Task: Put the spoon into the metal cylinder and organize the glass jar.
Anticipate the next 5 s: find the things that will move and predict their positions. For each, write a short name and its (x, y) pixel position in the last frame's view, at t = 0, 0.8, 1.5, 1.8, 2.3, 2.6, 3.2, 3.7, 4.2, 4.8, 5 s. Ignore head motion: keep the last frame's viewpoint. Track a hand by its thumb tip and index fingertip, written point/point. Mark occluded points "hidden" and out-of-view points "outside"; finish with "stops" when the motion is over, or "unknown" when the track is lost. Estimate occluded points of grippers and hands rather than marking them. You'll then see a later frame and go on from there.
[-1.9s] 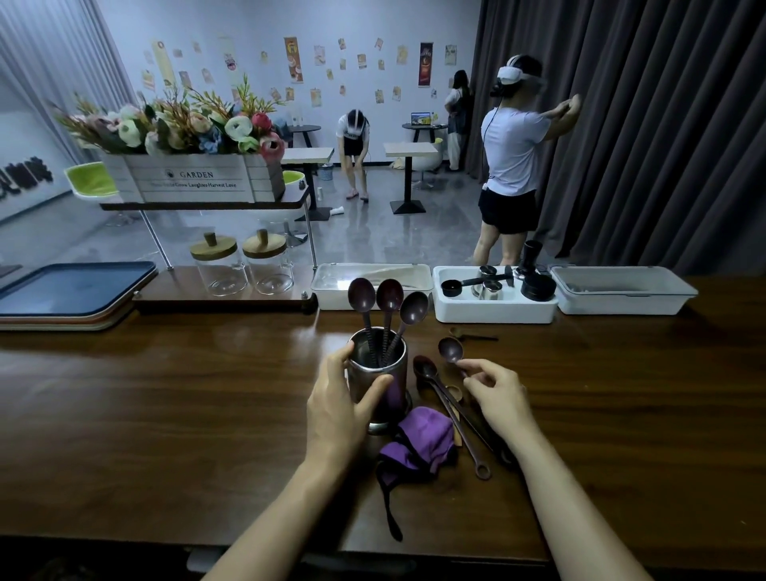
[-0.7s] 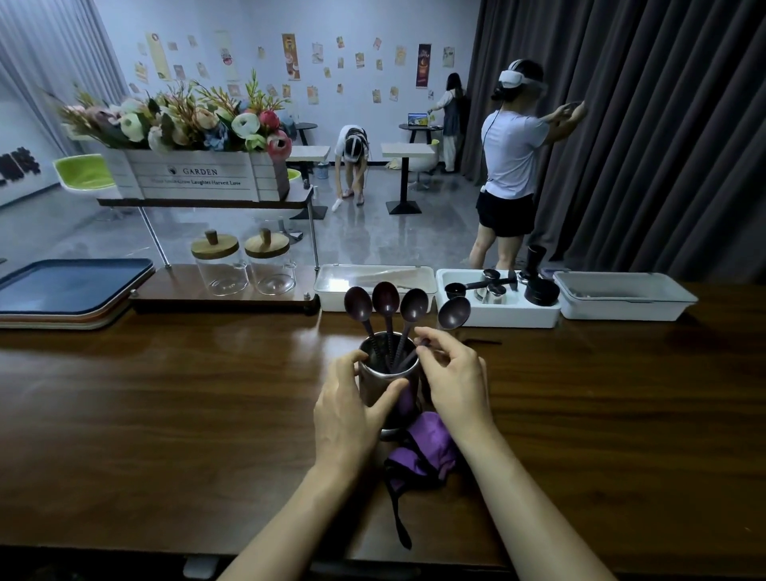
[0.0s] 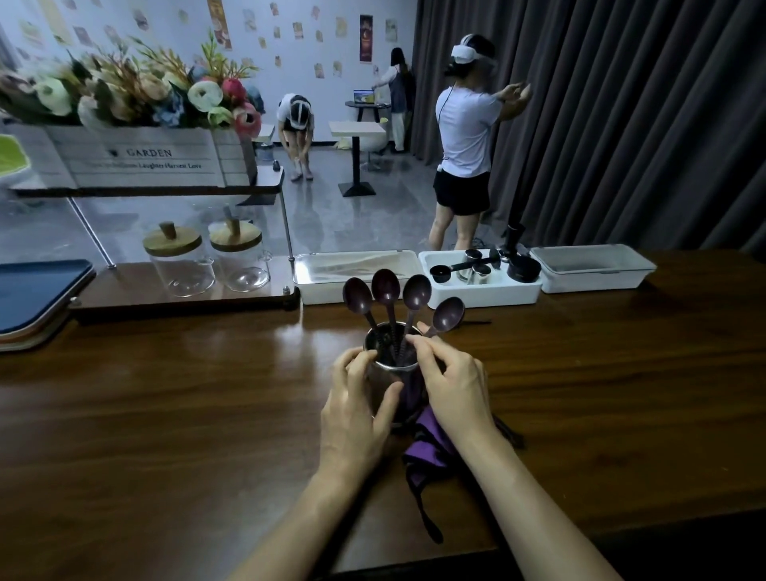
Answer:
dark brown long spoon: (424, 341) (417, 335) (406, 330) stops
reddish-brown long spoon: (485, 398) (485, 398) (485, 398) (485, 398) (472, 392) (490, 387) (481, 337) (448, 315) (430, 331) (419, 328) (419, 328)
left hand: (398, 385)/(373, 349) (406, 379)/(377, 349) (419, 385)/(388, 352) (415, 386)/(387, 353) (418, 386)/(381, 353) (418, 386)/(381, 353) (414, 371)/(388, 353) (422, 373)/(390, 360) (428, 371)/(389, 359) (423, 371)/(365, 346) (430, 387)/(376, 348)
right hand: (421, 343)/(407, 335) (422, 335)/(406, 329) (432, 367)/(420, 343) (464, 370)/(458, 344) (460, 382)/(450, 368) (471, 375)/(457, 356) (475, 325)/(466, 298) (440, 314)/(438, 297) (428, 342)/(414, 329) (436, 391)/(435, 354) (473, 385)/(473, 359)

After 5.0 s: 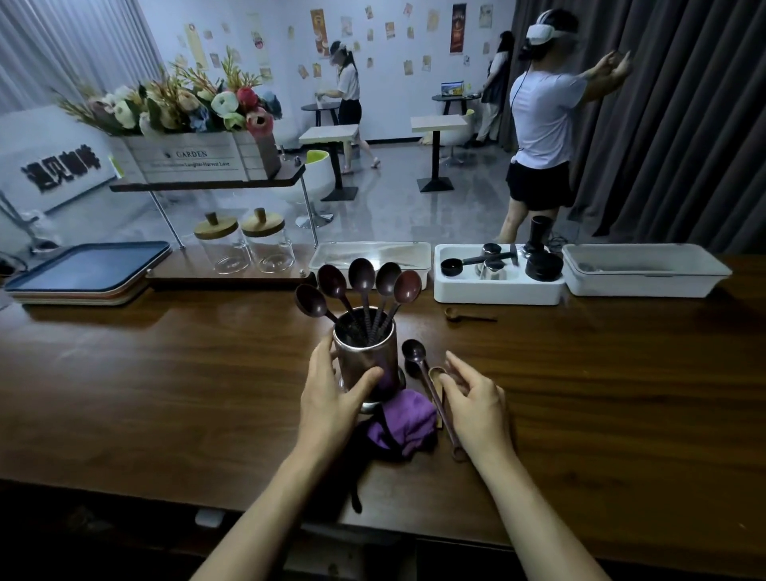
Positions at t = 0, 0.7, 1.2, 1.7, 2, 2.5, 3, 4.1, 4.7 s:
metal cylinder holder: (367, 358) (364, 363) (365, 360) (365, 360) (365, 360) (365, 360) (357, 353) (152, 268) (160, 247)
dark brown long spoon: (379, 313) (379, 313) (379, 313) (379, 313) (379, 313) (379, 313) (372, 306) (154, 228) hidden
reddish-brown long spoon: (390, 316) (390, 316) (390, 316) (390, 316) (390, 316) (390, 316) (382, 309) (153, 225) (161, 212)
dark scoop with ring-end handle: (436, 400) (435, 372) (418, 336) (397, 301) (373, 312) (348, 326) (353, 318) (141, 229) (102, 215)
left hand: (380, 370)/(340, 328) (380, 381)/(321, 326) (380, 378)/(326, 320) (348, 361)/(334, 326) (345, 357)/(336, 326) (340, 360)/(337, 326) (336, 354)/(317, 311) (131, 264)/(119, 243) (136, 242)/(129, 225)
right hand: (441, 378)/(448, 352) (430, 367)/(419, 344) (429, 311)/(428, 286) (425, 286)/(429, 266) (393, 310)/(393, 290) (368, 343)/(369, 322) (354, 360)/(375, 326) (130, 260)/(145, 229) (136, 239)/(152, 224)

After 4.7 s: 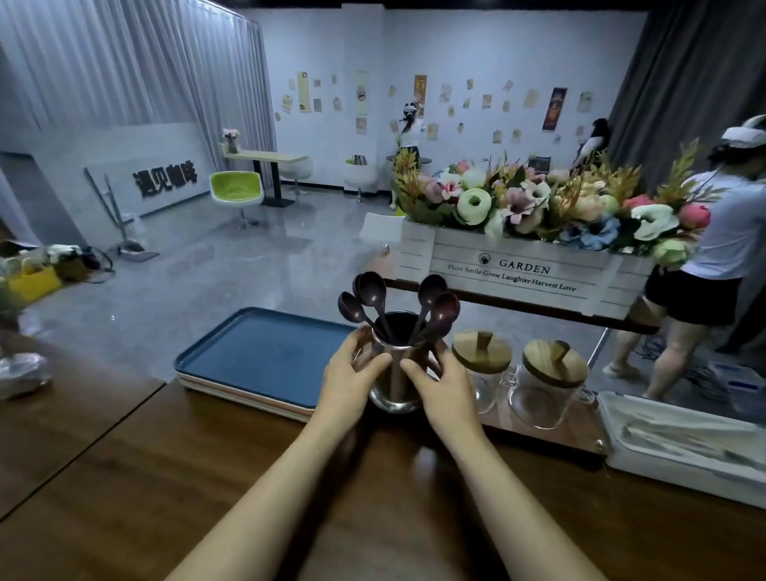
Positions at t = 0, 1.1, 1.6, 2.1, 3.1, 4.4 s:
reddish-brown long spoon: (432, 326) (417, 313) stops
dark scoop with ring-end handle: (373, 326) (374, 310) stops
glass jar with handle: (479, 383) (479, 383) (479, 383) (474, 381) outside outside
round wooden jar lid: (481, 351) (481, 351) (481, 351) (481, 349) (711, 544) outside
left hand: (386, 359)/(372, 328) (378, 354)/(361, 324) (461, 383)/(439, 351) (495, 385)/(475, 344) outside/(680, 527) outside
right hand: (400, 362)/(411, 337) (402, 364)/(415, 334) (478, 404)/(495, 379) (472, 391)/(511, 356) outside/(760, 567) outside

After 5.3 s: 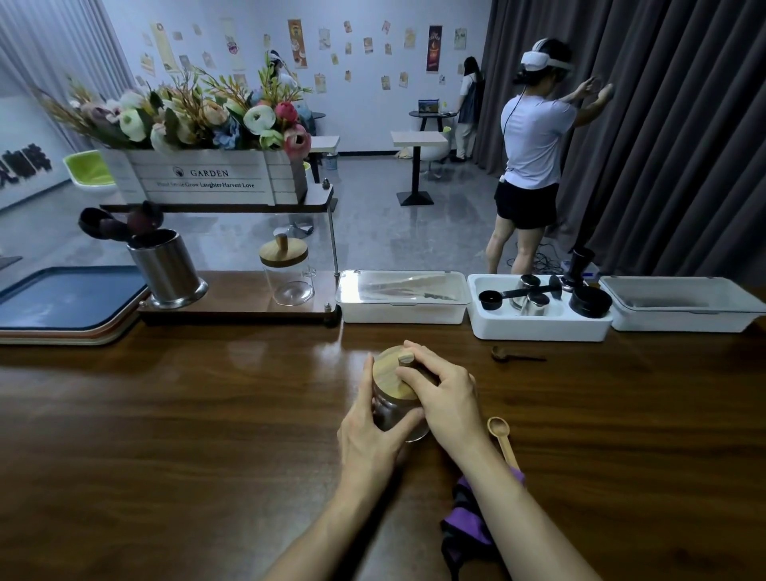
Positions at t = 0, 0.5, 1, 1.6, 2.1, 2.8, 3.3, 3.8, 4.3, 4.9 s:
glass jar with handle: (401, 409) (400, 408) (401, 407) (401, 407) (402, 406) (408, 396) (417, 400) (420, 401) (418, 402) (412, 410)
round wooden jar lid: (402, 371) (402, 369) (403, 369) (402, 369) (401, 368) (466, 350) (544, 400) stops
left hand: (424, 411)/(371, 351) (423, 408)/(388, 367) (426, 408)/(389, 365) (424, 408)/(389, 365) (424, 408)/(387, 361) (428, 413)/(381, 356) (434, 419)/(386, 356) (434, 415)/(389, 356) (431, 418)/(388, 356) (427, 425)/(384, 361)
right hand: (401, 370)/(397, 348) (401, 366)/(395, 347) (407, 362)/(398, 356) (406, 364)/(397, 355) (405, 363)/(395, 357) (466, 348)/(466, 331) (543, 395)/(546, 389) (538, 406)/(544, 392) (506, 447)/(510, 430) (501, 445)/(504, 416)

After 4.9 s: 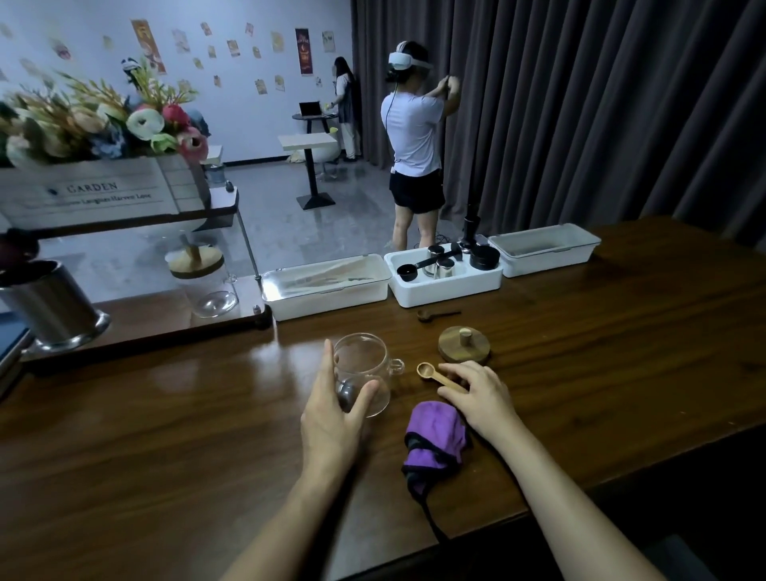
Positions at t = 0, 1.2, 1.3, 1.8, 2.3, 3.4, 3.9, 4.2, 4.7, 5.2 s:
round wooden jar lid: (464, 344) (464, 344) (464, 344) (464, 344) (464, 344) (456, 336) (366, 344) (362, 349) stops
small light wooden spoon: (443, 380) (370, 348) (368, 353) (364, 371) (360, 372) (375, 370) hidden hidden hidden (365, 396)
left hand: (377, 383)/(327, 339) (376, 384)/(327, 342) (376, 385)/(326, 342) (376, 384)/(328, 340) (375, 385)/(330, 341) (385, 388)/(342, 341) (380, 385)/(331, 340) (378, 386)/(322, 342) (354, 363)/(326, 327) (353, 365)/(341, 336)
right hand: (440, 386)/(438, 363) (387, 332)/(385, 327) (380, 333)/(384, 328) (368, 344)/(368, 344) (364, 349)/(359, 348) (455, 331)/(454, 323) (367, 341)/(365, 326) (366, 350)/(363, 333) (365, 351)/(367, 326) (368, 354)/(367, 334)

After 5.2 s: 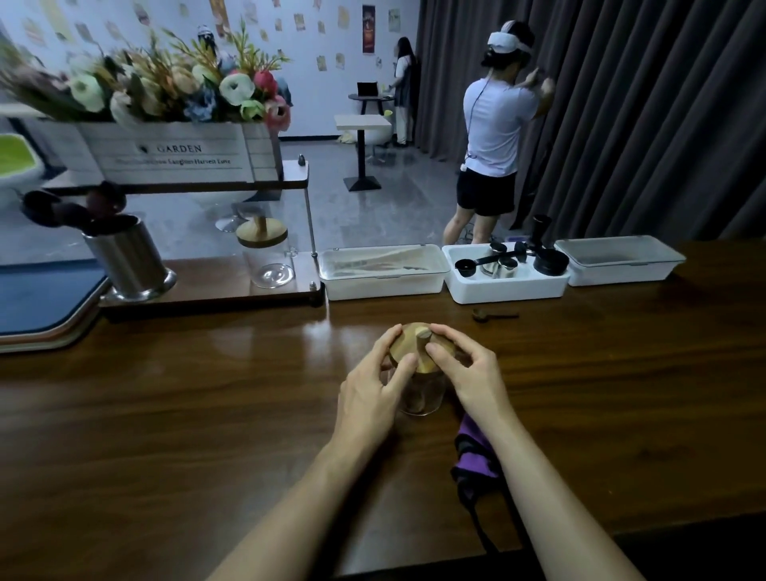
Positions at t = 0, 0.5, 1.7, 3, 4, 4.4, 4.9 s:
glass jar with handle: (419, 382) (413, 375) (186, 271) (195, 267) stops
round wooden jar lid: (420, 346) (413, 338) (173, 236) (186, 237) stops
small light wooden spoon: (423, 391) (415, 381) hidden (197, 273) stops
glass jar with wooden lid: (267, 253) (267, 253) (267, 253) (267, 253) (268, 251) (266, 260) (269, 297)
left hand: (415, 357)/(403, 326) (407, 349)/(388, 318) (177, 252)/(169, 229) (159, 265)/(148, 245) (264, 240)/(233, 215) (265, 258)/(231, 222) (257, 301)/(231, 260)
right hand: (430, 348)/(430, 327) (424, 368)/(432, 336) (199, 269)/(213, 240) (211, 282)/(216, 246) (270, 256)/(290, 238) (268, 269)/(285, 240) (277, 301)/(294, 270)

